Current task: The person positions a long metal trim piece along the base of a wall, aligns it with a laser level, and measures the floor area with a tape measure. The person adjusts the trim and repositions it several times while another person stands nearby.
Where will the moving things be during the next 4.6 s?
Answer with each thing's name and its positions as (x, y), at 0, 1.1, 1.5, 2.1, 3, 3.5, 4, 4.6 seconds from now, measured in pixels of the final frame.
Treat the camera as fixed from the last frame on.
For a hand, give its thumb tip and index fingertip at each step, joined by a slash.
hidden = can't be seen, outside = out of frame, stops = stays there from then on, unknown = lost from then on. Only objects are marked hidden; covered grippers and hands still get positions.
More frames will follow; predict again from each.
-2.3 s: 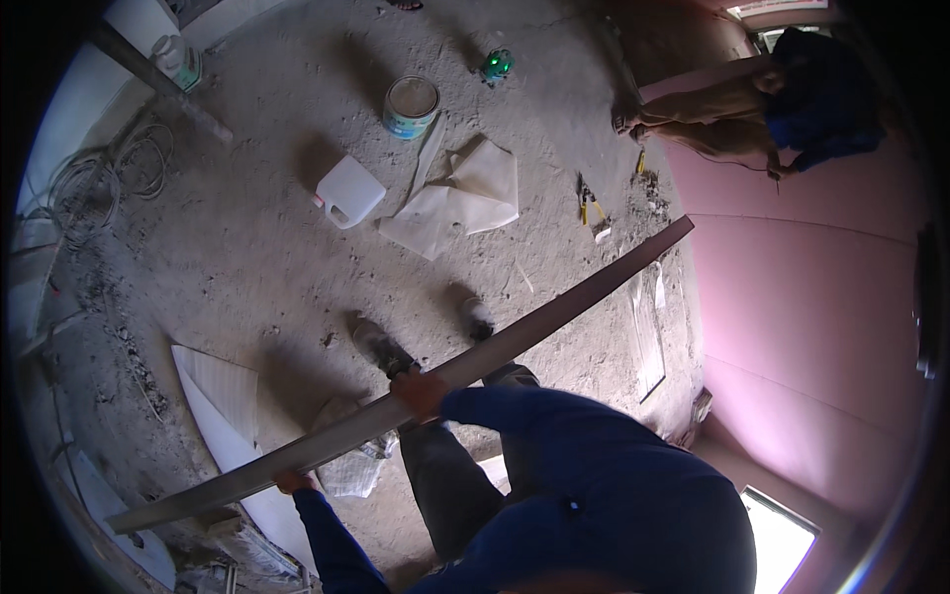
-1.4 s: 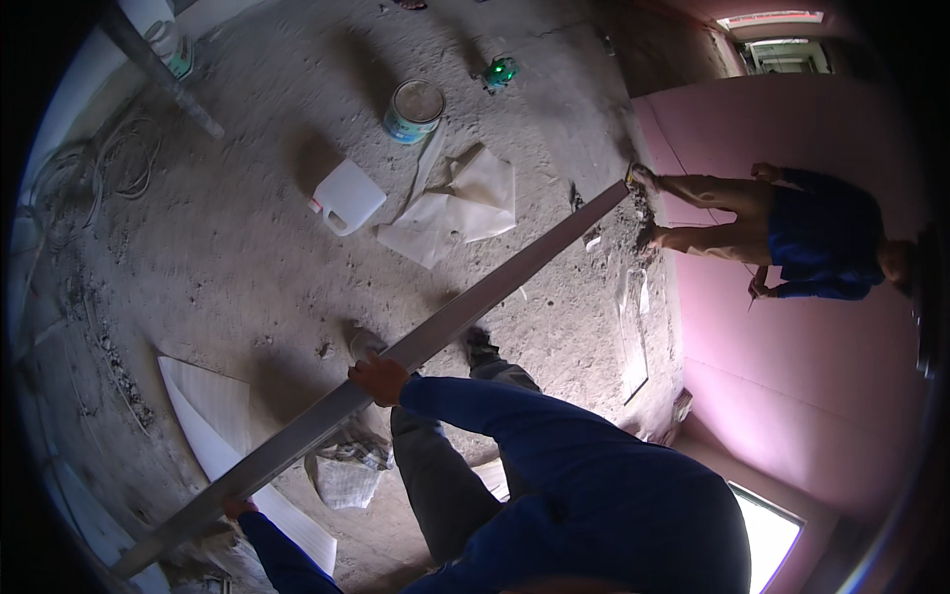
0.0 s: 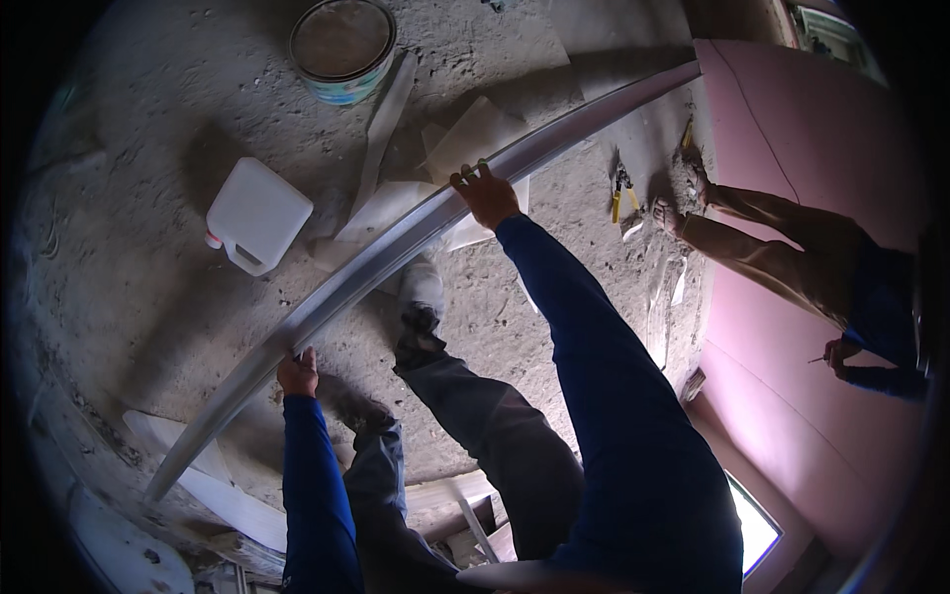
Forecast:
long silver metal trim channel: (401, 242) (465, 158) (540, 121) (540, 121) (538, 118) (468, 127) (503, 124) (501, 131)
left hand: (284, 348)/(289, 341) (250, 380)/(243, 381) (268, 250)/(266, 226) outside (732, 11)/(721, 3) (670, 40)/(659, 31) (656, 73)/(646, 62) (652, 71)/(643, 63)
right hand: (472, 193)/(458, 176) (537, 423)/(541, 422) (534, 435)/(532, 443) (628, 259)/(608, 287) (695, 95)/(686, 132) (574, 88)/(584, 133) (520, 121)/(534, 153) (525, 118)/(538, 146)

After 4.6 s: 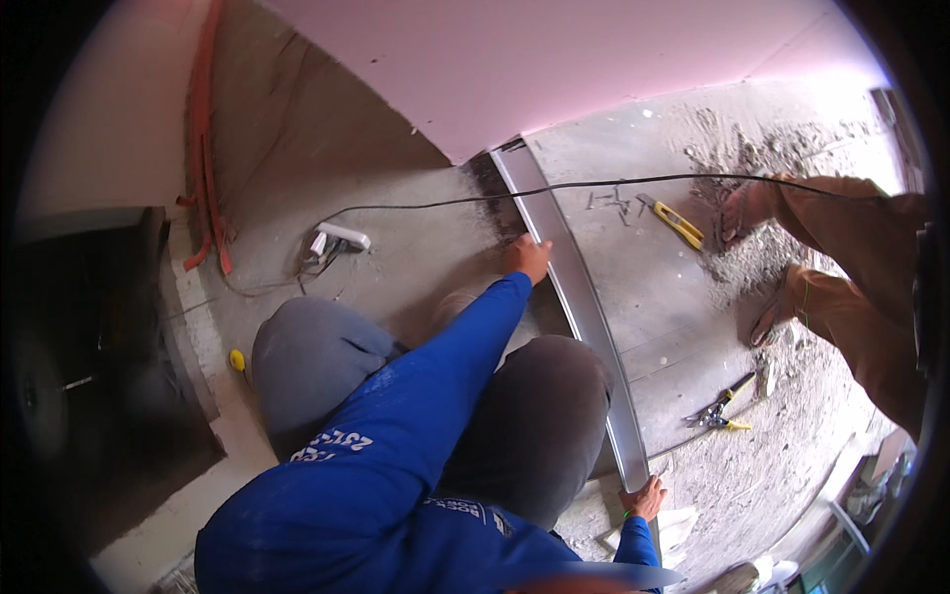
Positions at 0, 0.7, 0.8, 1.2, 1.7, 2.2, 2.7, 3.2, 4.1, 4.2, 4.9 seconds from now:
long silver metal trim channel: (616, 394) (597, 405) (596, 428) (594, 441) (594, 446) (587, 443) (584, 408) (590, 410) (582, 441) stops
left hand: (551, 242)/(534, 245) (544, 241)/(522, 240) (540, 238)/(519, 239) (531, 226)/(510, 224) (523, 214)/(503, 215) (526, 223)/(508, 226) (537, 235)/(521, 233) (540, 238)/(519, 235) (526, 227)/(510, 231) (528, 226)/(514, 230) (523, 226)/(503, 227)
right hand: (626, 493)/(652, 480) (622, 495)/(651, 478) (623, 500)/(652, 481) (619, 506)/(648, 495) (615, 505)/(643, 493) (612, 510)/(640, 497) (609, 511)/(641, 498) (611, 512)/(641, 499) (608, 509)/(635, 497) (609, 509)/(635, 498) (626, 516)/(652, 504)

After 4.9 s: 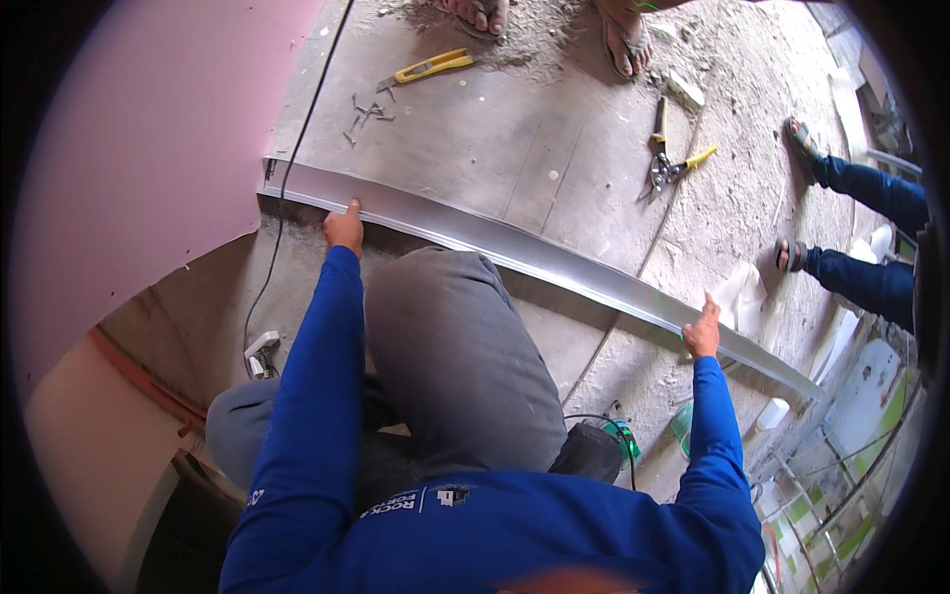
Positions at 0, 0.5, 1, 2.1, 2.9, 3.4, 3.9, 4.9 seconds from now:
long silver metal trim channel: (609, 287) (572, 270) (571, 268) (436, 222) (573, 273) (556, 267) (529, 250) (555, 264)
short yellow pencil: hidden hidden hidden (307, 137) (439, 187) (525, 227) (476, 187) (368, 189)
left hand: (354, 201)/(348, 215) (361, 201)/(356, 216) (356, 199)/(350, 214) (373, 198)/(369, 211) (365, 209)/(360, 216) (362, 200)/(354, 217) (371, 200)/(364, 212) (375, 197)/(367, 212)
right hand: (687, 324)/(701, 294) (614, 319)/(606, 308) (600, 303)/(588, 297) (305, 141)/(313, 135) (294, 159)/(294, 156) (526, 226)/(534, 226) (470, 192)/(478, 193) (483, 199)/(491, 192)

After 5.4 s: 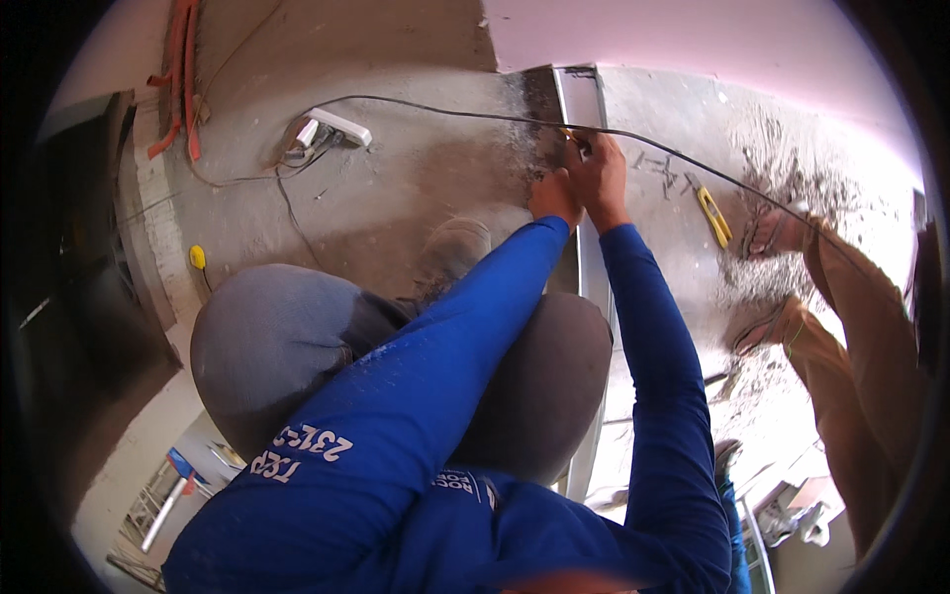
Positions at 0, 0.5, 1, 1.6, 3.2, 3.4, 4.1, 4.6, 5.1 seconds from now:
long silver metal trim channel: (594, 282) (597, 278) (606, 287) (608, 297) (611, 370) (609, 381) (605, 397) (609, 400) (619, 300)
short yellow pencil: (568, 134) (508, 119) (508, 119) (519, 108) (564, 220) (568, 230) (562, 306) (557, 408) (497, 333)
left hand: (576, 183)/(565, 182) (582, 186)/(563, 184) (539, 143)/(522, 154) (525, 107)/(512, 117) (562, 220)/(557, 219) (566, 232)/(560, 230) (561, 311)/(559, 308) (555, 409)/(546, 406) (487, 337)/(481, 326)
right hand: (572, 147)/(578, 143) (605, 223)/(607, 183) (604, 222)/(604, 183) (601, 220)/(601, 183) (601, 215)/(597, 182) (603, 218)/(604, 183) (605, 221)/(604, 185) (609, 219)/(606, 184) (598, 209)/(596, 177)

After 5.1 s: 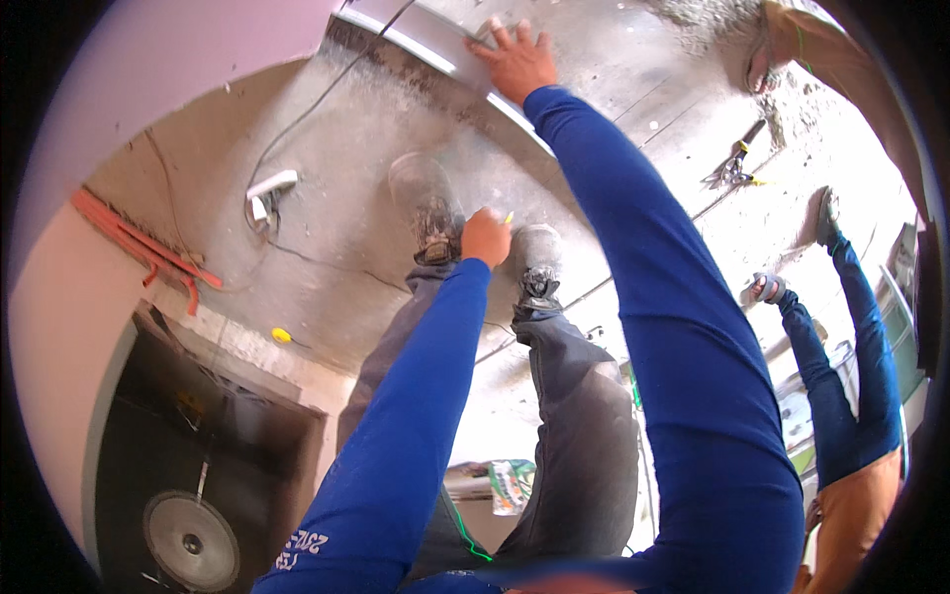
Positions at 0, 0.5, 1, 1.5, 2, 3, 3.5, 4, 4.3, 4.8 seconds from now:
long silver metal trim channel: (537, 131) (640, 229) (699, 291) (716, 339) (706, 342) (715, 329) (742, 399) stops
left hand: (506, 226)/(495, 220) (426, 207)/(430, 213) (445, 30)/(465, 16) (420, 71)/(422, 41) (538, 184)/(531, 159) (557, 348)/(529, 326) (504, 422)/(471, 399) (429, 373)/(409, 343) (449, 448)/(436, 426) (501, 456)/(472, 438)
right hand: (494, 57)/(466, 37) (569, 172)/(577, 186) (609, 201)/(598, 206) (620, 242)/(620, 245) (663, 297)/(663, 294) (670, 286)/(665, 284) (583, 307)/(580, 296) (303, 467)/(302, 459) (352, 488)/(351, 479) (472, 501)/(469, 491)

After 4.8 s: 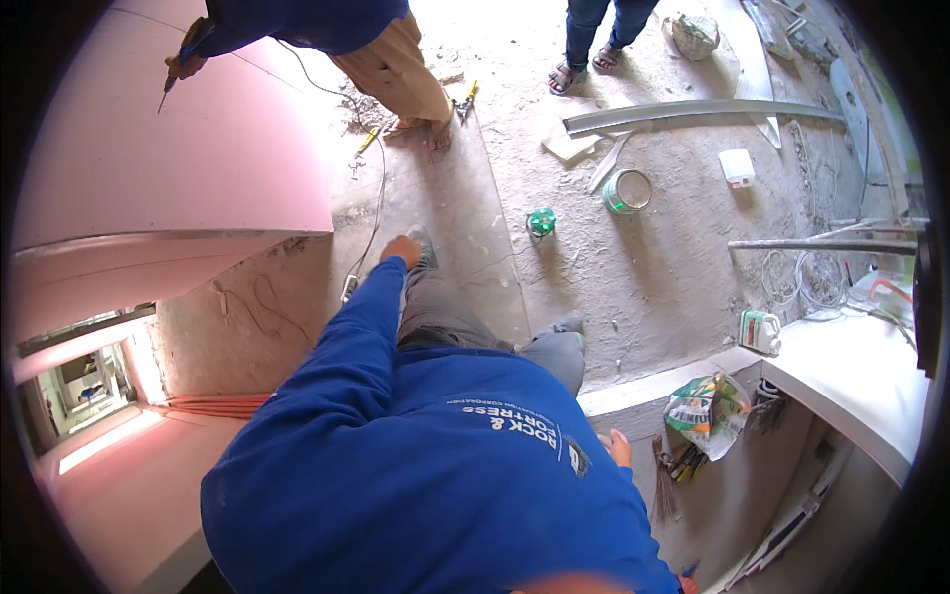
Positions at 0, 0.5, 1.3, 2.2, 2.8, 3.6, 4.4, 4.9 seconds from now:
yellow tape measure: (410, 409) (410, 409) (410, 409) (410, 409) (410, 409) (410, 409) (421, 402) (377, 401)
left hand: (421, 242)/(409, 250) (546, 248)/(535, 249) (656, 227)/(635, 246) (678, 402)/(681, 399) (512, 466)/(524, 467) (439, 420)/(449, 432) (420, 392)/(439, 399) (411, 391)/(399, 387)
right hand: (616, 429)/(613, 427) (688, 436)/(685, 434) (771, 296)/(766, 298) (710, 226)/(709, 227) (606, 285)/(602, 273) (463, 306)/(465, 299) (483, 320)/(490, 313) (397, 398)/(405, 389)

